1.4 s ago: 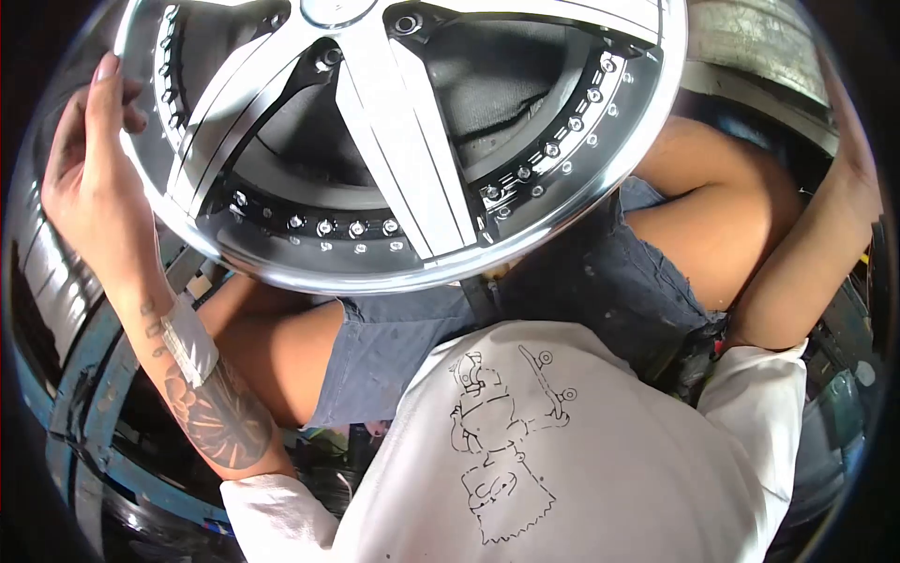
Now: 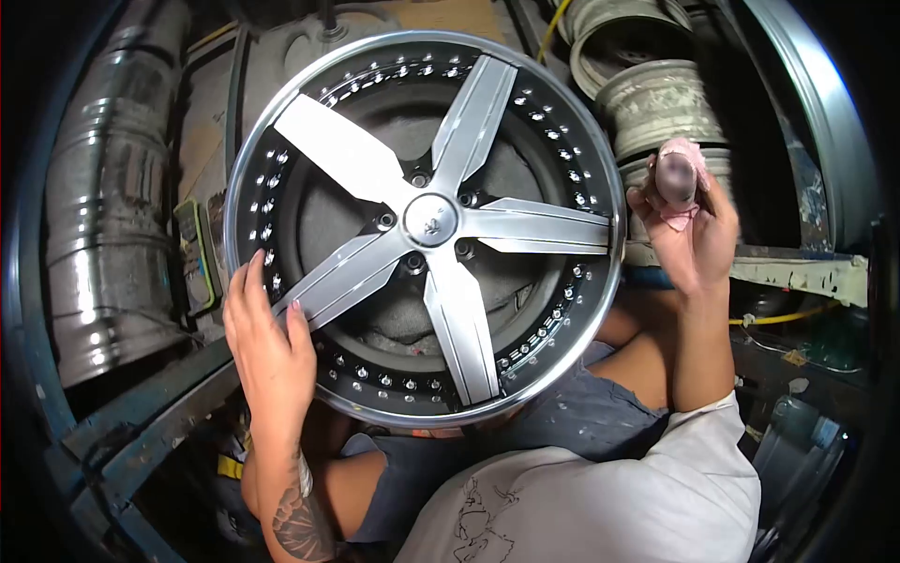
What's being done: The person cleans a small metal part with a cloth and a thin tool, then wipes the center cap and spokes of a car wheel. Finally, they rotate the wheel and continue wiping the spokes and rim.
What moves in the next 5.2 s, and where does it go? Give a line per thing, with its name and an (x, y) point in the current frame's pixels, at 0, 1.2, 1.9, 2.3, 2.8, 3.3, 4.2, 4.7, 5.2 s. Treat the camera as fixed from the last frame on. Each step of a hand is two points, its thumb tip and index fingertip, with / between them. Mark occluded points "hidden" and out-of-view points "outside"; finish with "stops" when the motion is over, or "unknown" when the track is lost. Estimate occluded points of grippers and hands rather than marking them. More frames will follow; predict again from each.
pink cleaning cloth: (676, 180) (595, 211) (632, 145) (656, 127) (646, 187) (622, 131) (611, 287) (535, 57) (607, 155)
left hand: (285, 308)/(256, 256) (351, 214)/(313, 208) (369, 253)/(321, 230) (384, 261)/(320, 262) (353, 280)/(315, 281) (387, 321)/(335, 334) (396, 289)/(410, 298) (548, 263)/(528, 272) (323, 282)/(325, 275)
right hand: (701, 166)/(672, 153) (604, 224)/(597, 195) (653, 138)/(629, 132) (674, 116)/(659, 108) (660, 177)/(638, 164) (632, 118)/(611, 106) (630, 269)/(614, 266) (544, 39)/(527, 45) (628, 133)/(608, 132)

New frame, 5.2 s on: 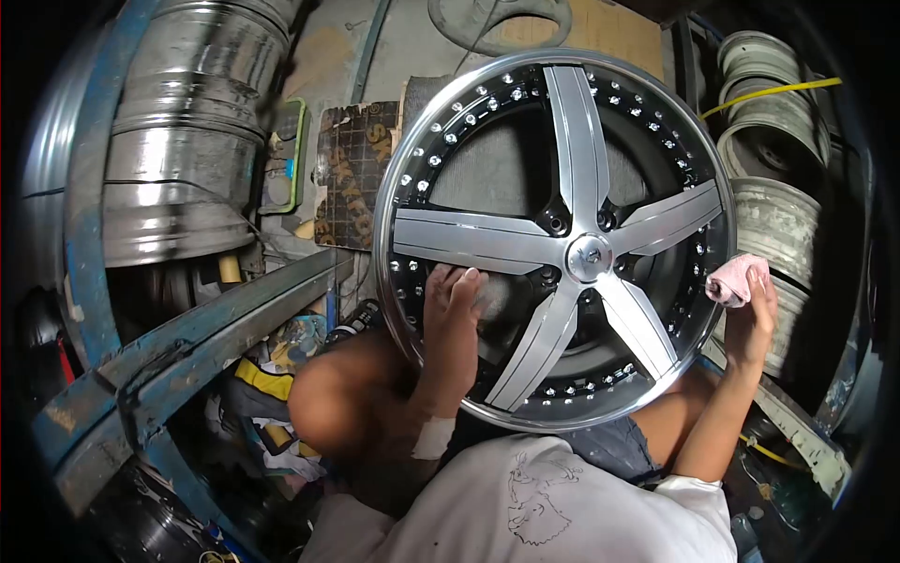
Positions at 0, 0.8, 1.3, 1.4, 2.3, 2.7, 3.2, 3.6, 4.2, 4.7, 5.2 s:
pink cleaning cloth: (735, 280) (703, 270) (700, 306) (703, 308) (706, 313) (706, 318) (707, 317) (705, 320) (708, 320) (712, 330) (711, 331)
left hand: (468, 276)/(466, 264) (442, 250)/(452, 243) (456, 232)/(458, 231) (459, 232)/(460, 232) (457, 229)/(465, 236) (456, 227)/(465, 239) (456, 229)/(464, 240) (452, 234)/(460, 240) (451, 227)/(462, 234) stops
right hand: (759, 276)/(745, 261) (727, 267)/(716, 248) (721, 297)/(710, 278) (724, 292)/(706, 278) (724, 293)/(701, 289) (725, 296)/(704, 294) (729, 295)/(703, 291) (728, 296)/(704, 294) (731, 297)/(709, 294) (732, 303)/(712, 301) (734, 303)/(711, 303)

